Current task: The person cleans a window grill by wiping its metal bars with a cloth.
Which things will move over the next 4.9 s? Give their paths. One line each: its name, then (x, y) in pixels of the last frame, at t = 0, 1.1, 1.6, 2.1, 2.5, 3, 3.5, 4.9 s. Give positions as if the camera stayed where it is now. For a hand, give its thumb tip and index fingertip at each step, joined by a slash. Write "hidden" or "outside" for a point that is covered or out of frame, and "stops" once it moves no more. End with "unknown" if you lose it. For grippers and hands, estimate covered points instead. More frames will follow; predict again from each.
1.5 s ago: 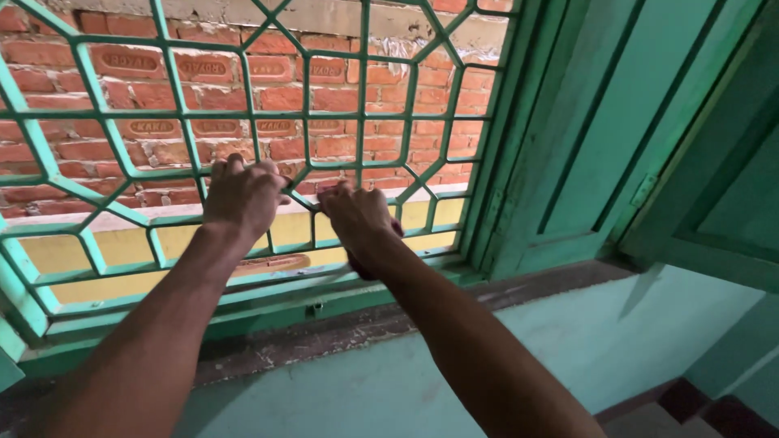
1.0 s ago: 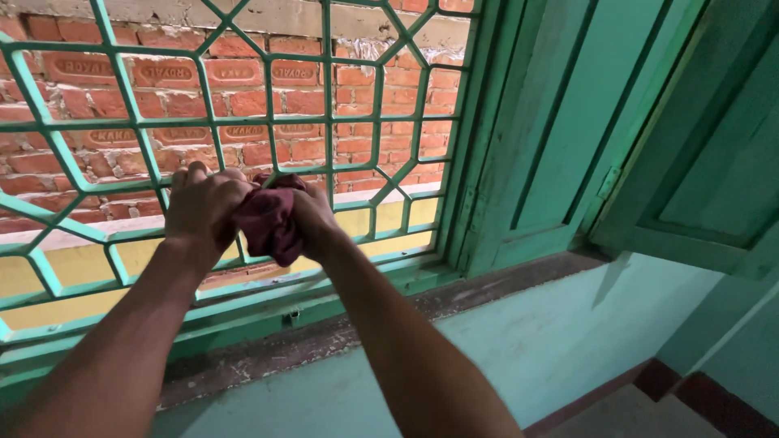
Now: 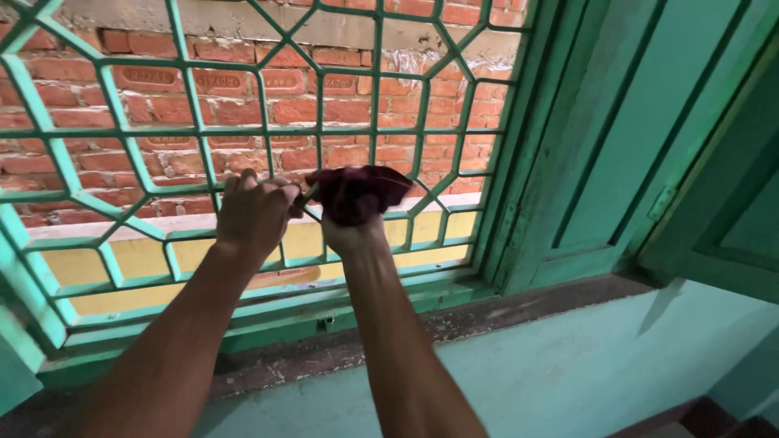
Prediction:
maroon cloth: (358, 193) (311, 236) (308, 264) (331, 277) (340, 211) (357, 215) (363, 198) (374, 193)
left hand: (299, 206)/(291, 201) (293, 212)/(293, 198) (299, 202)/(297, 204) (297, 203)/(299, 201) (300, 208)/(294, 196) (302, 217)/(298, 195) (356, 221)/(356, 208) (363, 178)/(364, 171)
right hand: (349, 180)/(337, 169) (324, 198)/(314, 187) (314, 229)/(311, 205) (334, 242)/(329, 204) (359, 241)/(343, 201) (362, 244)/(362, 214) (354, 222)/(378, 185) (392, 179)/(389, 149)

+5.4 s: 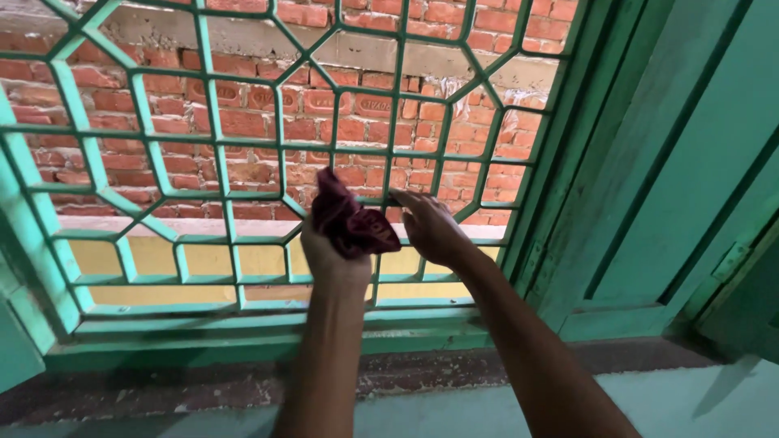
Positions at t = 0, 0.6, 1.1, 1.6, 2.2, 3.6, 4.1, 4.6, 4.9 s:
maroon cloth: (349, 219) (358, 236) (369, 264) (370, 272) (285, 280) (362, 273) (370, 274) (365, 267) (330, 301)
left hand: (330, 194)/(327, 170) (352, 203)/(359, 195) (370, 246)/(381, 238) (367, 256)/(369, 244) (356, 263)/(361, 250) (365, 259)/(370, 231) (366, 268)/(368, 242) (354, 273)/(359, 243) (325, 285)/(329, 263)
right hand: (405, 213)/(390, 189) (401, 225)/(382, 204) (397, 227)/(387, 195) (399, 236)/(385, 197) (405, 246)/(390, 197) (403, 248)/(390, 197) (402, 248)/(390, 197) (398, 248)/(389, 199) (387, 244)/(388, 199)

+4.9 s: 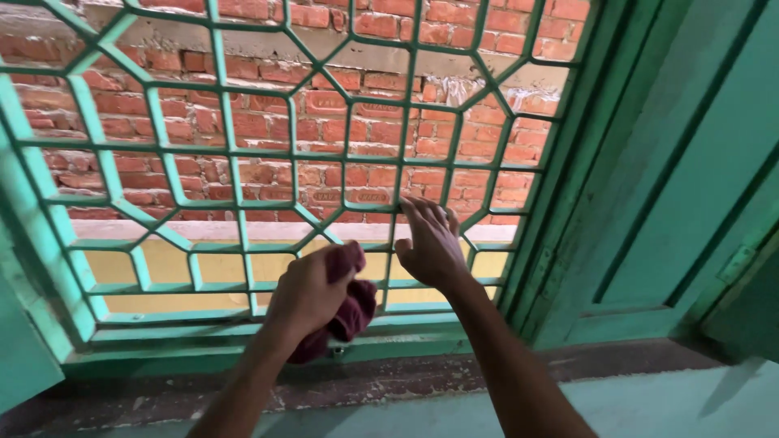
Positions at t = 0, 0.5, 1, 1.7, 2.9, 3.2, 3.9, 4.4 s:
maroon cloth: (348, 298) (278, 262) (250, 244) (251, 244) (263, 237) (237, 260) (220, 267) (237, 251)
left hand: (343, 283)/(347, 261) (260, 259)/(263, 235) (247, 258)/(238, 226) (182, 263)/(193, 253) (206, 256)/(204, 260) (207, 251)/(215, 255) (212, 242)/(217, 248) (213, 263)/(219, 254)
right hand: (403, 242)/(404, 198) (267, 290)/(292, 256) (233, 282)/(261, 244) (250, 279)/(251, 223) (252, 267)/(253, 240) (229, 244)/(229, 239) (236, 235)/(235, 235) (252, 222)/(248, 210)

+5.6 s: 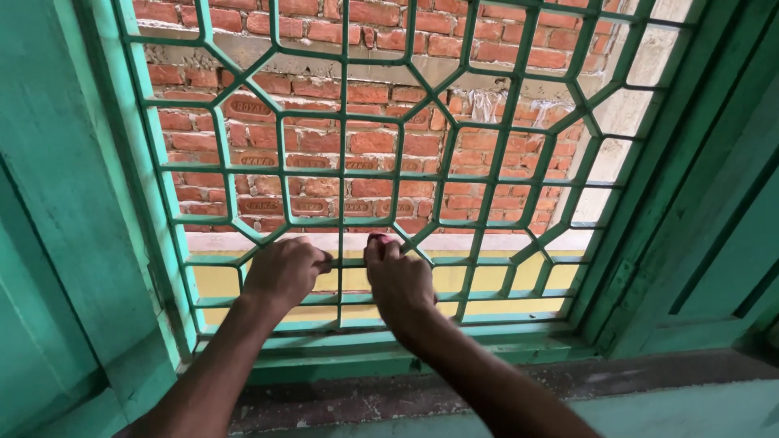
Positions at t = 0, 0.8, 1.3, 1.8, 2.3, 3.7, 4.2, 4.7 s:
maroon cloth: (380, 242) (345, 256) (340, 253) (348, 260) (424, 252) (345, 307) (304, 255) (252, 310)
left hand: (323, 264)/(326, 264) (323, 269)/(325, 263) (319, 267)/(319, 257) (326, 271)/(325, 265) (323, 271)/(324, 269) (313, 269)/(320, 268) (259, 252)/(250, 227) (235, 244)/(243, 247)
right hand: (383, 278)/(378, 239) (355, 234)/(347, 225) (359, 240)/(357, 225) (357, 241)/(357, 218) (410, 258)/(389, 231) (354, 286)/(349, 261) (312, 293)/(315, 249) (267, 270)/(262, 246)

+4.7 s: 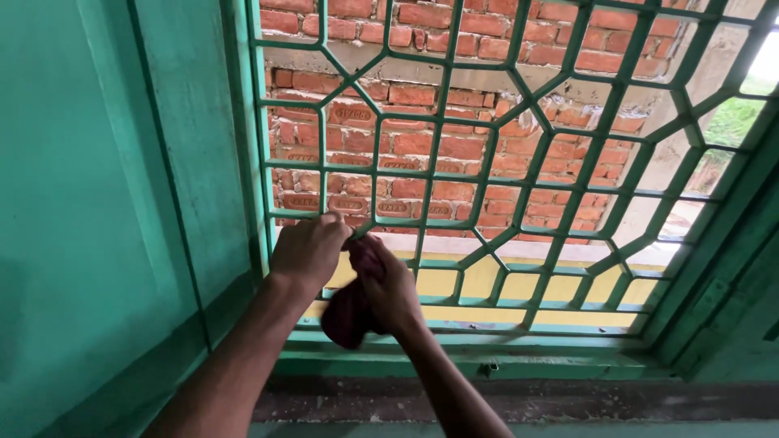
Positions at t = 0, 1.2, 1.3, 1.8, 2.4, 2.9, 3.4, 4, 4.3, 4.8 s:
maroon cloth: (351, 298) (354, 275) (372, 255) (369, 250) (346, 277) (354, 307) (396, 260) (402, 284) (386, 301) (304, 225)
left hand: (333, 236)/(338, 239) (344, 241)/(339, 239) (344, 243)/(342, 241) (345, 244)/(347, 243) (340, 243)/(344, 248) (348, 237)/(353, 241) (350, 243)/(353, 237) (344, 242)/(348, 240) (341, 248)/(349, 236) (308, 291)/(297, 267)
right hand: (366, 261)/(359, 239) (385, 250)/(380, 238) (382, 235)/(374, 230) (385, 227)/(380, 212) (369, 255)/(361, 248) (379, 284)/(373, 251) (407, 290)/(406, 240) (406, 280)/(414, 245) (394, 295)/(401, 263) (305, 287)/(312, 258)

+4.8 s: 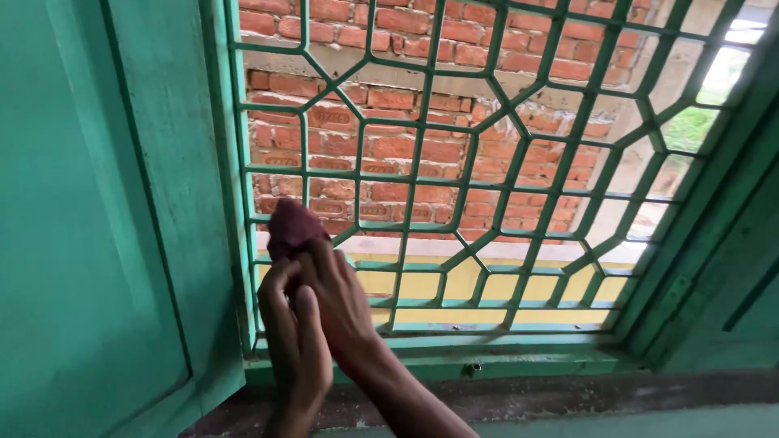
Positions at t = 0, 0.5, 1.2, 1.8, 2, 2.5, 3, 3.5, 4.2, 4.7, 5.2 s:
maroon cloth: (296, 231) (324, 268) (333, 248) (311, 252) (347, 270) (347, 265) (320, 305) (287, 238) (299, 248) (298, 240) (296, 301)
left hand: (303, 297)/(291, 273) (341, 268)/(312, 238) (324, 271)/(318, 251) (305, 227)/(307, 224) (335, 240)/(337, 236) (338, 234)/(341, 228) (324, 259)/(320, 251) (286, 255)/(282, 251) (295, 263)/(287, 246) (293, 217)/(302, 209) (304, 269)/(293, 263)
right hand: (297, 293)/(304, 264) (394, 244)/(382, 222) (383, 265)/(379, 221) (390, 264)/(385, 228) (392, 264)/(387, 225) (380, 270)/(385, 222) (342, 262)/(323, 221) (359, 261)/(320, 211) (362, 267)/(321, 216) (360, 262)/(334, 236) (361, 251)/(322, 220)

